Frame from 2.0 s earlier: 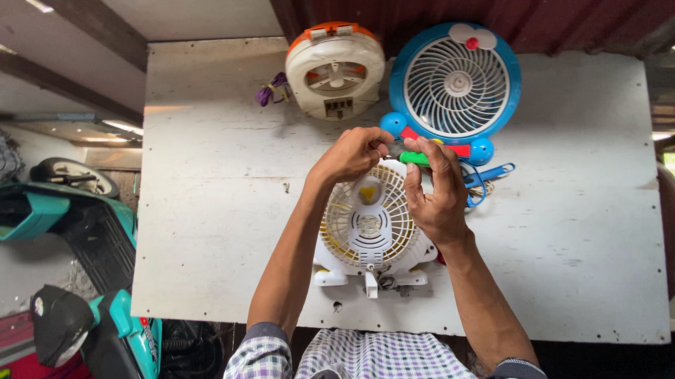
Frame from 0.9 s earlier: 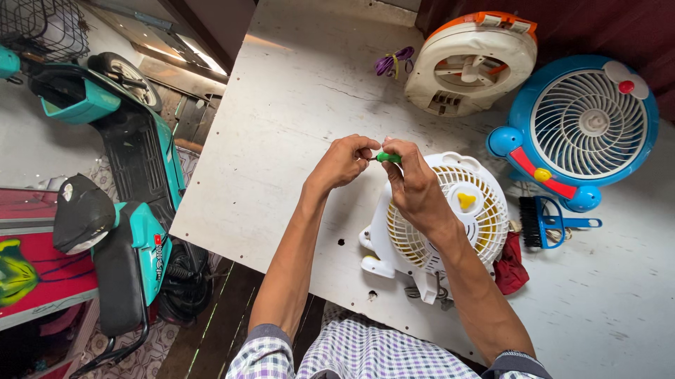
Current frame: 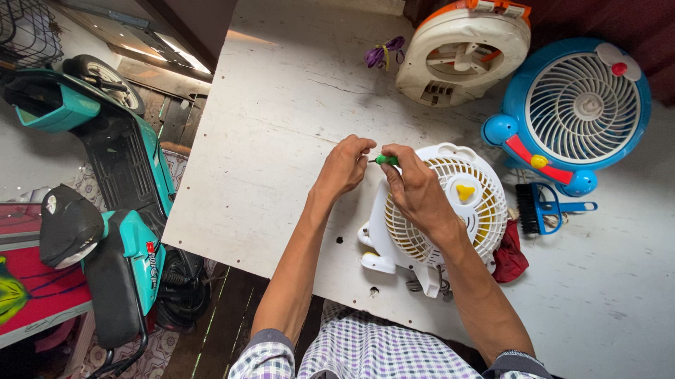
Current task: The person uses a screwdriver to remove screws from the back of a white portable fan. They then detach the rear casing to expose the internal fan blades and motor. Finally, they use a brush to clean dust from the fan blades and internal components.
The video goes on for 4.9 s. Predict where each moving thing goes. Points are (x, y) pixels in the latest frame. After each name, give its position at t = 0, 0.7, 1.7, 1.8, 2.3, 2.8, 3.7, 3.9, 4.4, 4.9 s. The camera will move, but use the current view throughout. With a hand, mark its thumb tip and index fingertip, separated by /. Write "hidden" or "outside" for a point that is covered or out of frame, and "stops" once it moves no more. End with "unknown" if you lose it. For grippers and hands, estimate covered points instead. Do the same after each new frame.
green-handled screwdriver: (384, 160) (541, 191) (575, 253) (563, 248) hidden hidden hidden (546, 196) (565, 236) (573, 249)
white and yellow portable fan: (439, 214) (445, 217) (448, 222) (446, 222) (447, 221) (444, 220) (441, 191) (453, 195) (466, 201) (458, 198)
left hand: (363, 157)/(372, 145) (468, 177)/(466, 157) (503, 221)/(501, 189) (494, 216)/(488, 183) (463, 192)/(431, 167) (435, 184)/(412, 169) (425, 149)/(401, 141) (438, 158)/(417, 138) (514, 221)/(535, 205) (515, 245)/(553, 224)
right hand: (381, 168)/(384, 152) (542, 199)/(569, 185) (564, 249)/(589, 230) (551, 247)/(576, 225) (521, 237)/(539, 210) (518, 225)/(536, 198) (512, 186)/(529, 157) (535, 193)/(554, 171) (562, 227)/(586, 212) (565, 242)/(587, 231)

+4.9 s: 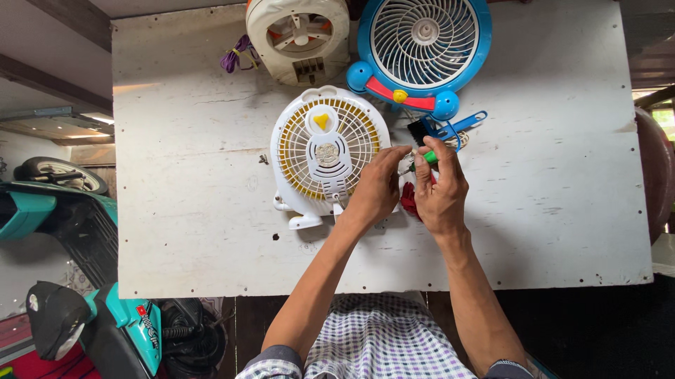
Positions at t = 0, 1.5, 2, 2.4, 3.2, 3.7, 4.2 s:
green-handled screwdriver: (425, 159) (409, 173) stops
left hand: (392, 177)/(409, 145) (398, 185)/(407, 168) (383, 198)/(395, 163) (382, 201)/(392, 162) (382, 201)/(392, 162) (384, 200)/(392, 162) (392, 193)/(393, 163)
right hand: (417, 157)/(428, 139) (395, 173)/(400, 150) (403, 174)/(408, 144) (411, 177)/(415, 141) (407, 180)/(407, 147) (406, 178)/(404, 143) (406, 184)/(403, 145)

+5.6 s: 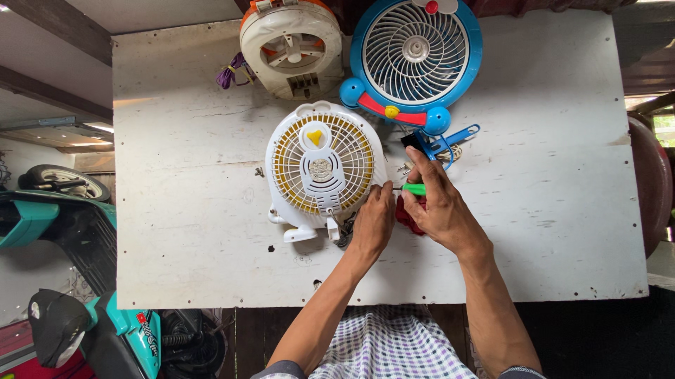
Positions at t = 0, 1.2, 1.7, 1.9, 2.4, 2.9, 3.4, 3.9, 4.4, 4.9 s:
green-handled screwdriver: (411, 188) (411, 188) (410, 189) (412, 188) (418, 188) (301, 192) (215, 195) (210, 190) (219, 184) (227, 195)
small metal screw: hidden hidden hidden hidden (383, 182) (282, 185) (228, 188) (240, 182) hidden hidden
left hand: (395, 198)/(391, 182) (395, 195)/(391, 192) (395, 195)/(389, 195) (396, 195)/(389, 196) (386, 190)/(380, 178) (287, 189)/(278, 178) (231, 191)/(226, 182) (240, 185)/(237, 178) (250, 184)/(246, 177) (244, 197)/(245, 188)
right hand: (405, 194)/(410, 148) (406, 195)/(409, 149) (405, 195)/(408, 150) (404, 194)/(409, 150) (418, 183)/(434, 149) (303, 198)/(300, 165) (225, 202)/(203, 176) (219, 196)/(200, 182) (223, 192)/(209, 175) (228, 197)/(216, 177)

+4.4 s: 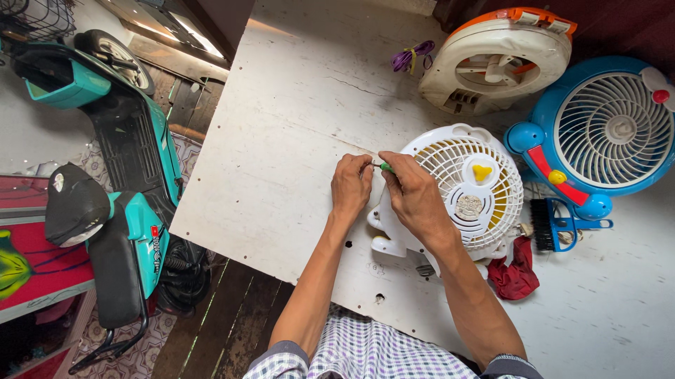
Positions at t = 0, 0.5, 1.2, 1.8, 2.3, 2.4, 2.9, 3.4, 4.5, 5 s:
green-handled screwdriver: (384, 166) (395, 184) (395, 221) (395, 222) (395, 224) (395, 223) (393, 221) (382, 218) stops
left hand: (370, 167)/(370, 159) (366, 180)/(369, 170) (371, 212)/(374, 199) stops
right hand: (382, 175)/(381, 153) (393, 186)/(395, 162) (395, 223)/(397, 196) (393, 223)/(397, 197) (392, 225)/(395, 200) (394, 224)/(397, 199) (384, 220)/(394, 200) (370, 215)/(384, 214) (372, 219)/(375, 197) (375, 220)/(371, 194)

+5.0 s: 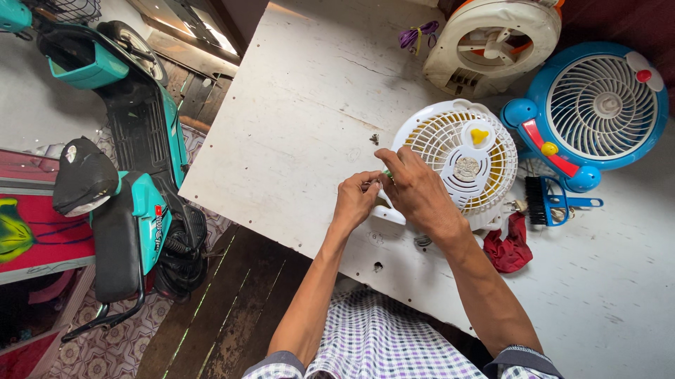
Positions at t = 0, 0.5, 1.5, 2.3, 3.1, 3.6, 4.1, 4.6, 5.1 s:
right hand: (381, 180)/(379, 154) (380, 180)/(378, 152) (382, 182)/(374, 148) (384, 180)/(376, 146) (384, 177)/(379, 144) (380, 178)/(380, 140) stops

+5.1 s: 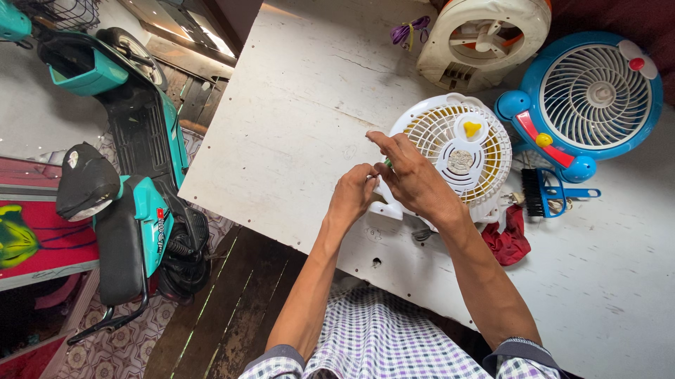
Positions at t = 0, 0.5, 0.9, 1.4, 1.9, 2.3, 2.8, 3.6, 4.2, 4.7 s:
green-handled screwdriver: (387, 163) (385, 163) (386, 148) (385, 131) (387, 132) (394, 141) (421, 177) (450, 213) (448, 217) hidden
small metal screw: hidden (370, 175) (370, 155) (367, 137) hidden hidden hidden hidden hidden hidden
left hand: (376, 179)/(374, 174) (375, 177)/(375, 172) (371, 158)/(371, 150) (373, 138)/(373, 132) (372, 139)/(373, 133) (377, 148)/(379, 138) (396, 183)/(395, 167) (420, 219)/(420, 207) stops
right hand: (379, 169)/(370, 134) (387, 170)/(368, 134) (389, 153)/(381, 123) (387, 137)/(383, 119) (388, 139)/(385, 121) (394, 148)/(393, 128) (414, 184)/(422, 155) (439, 215)/(448, 187) (439, 218)/(444, 192) (431, 219)/(438, 200)

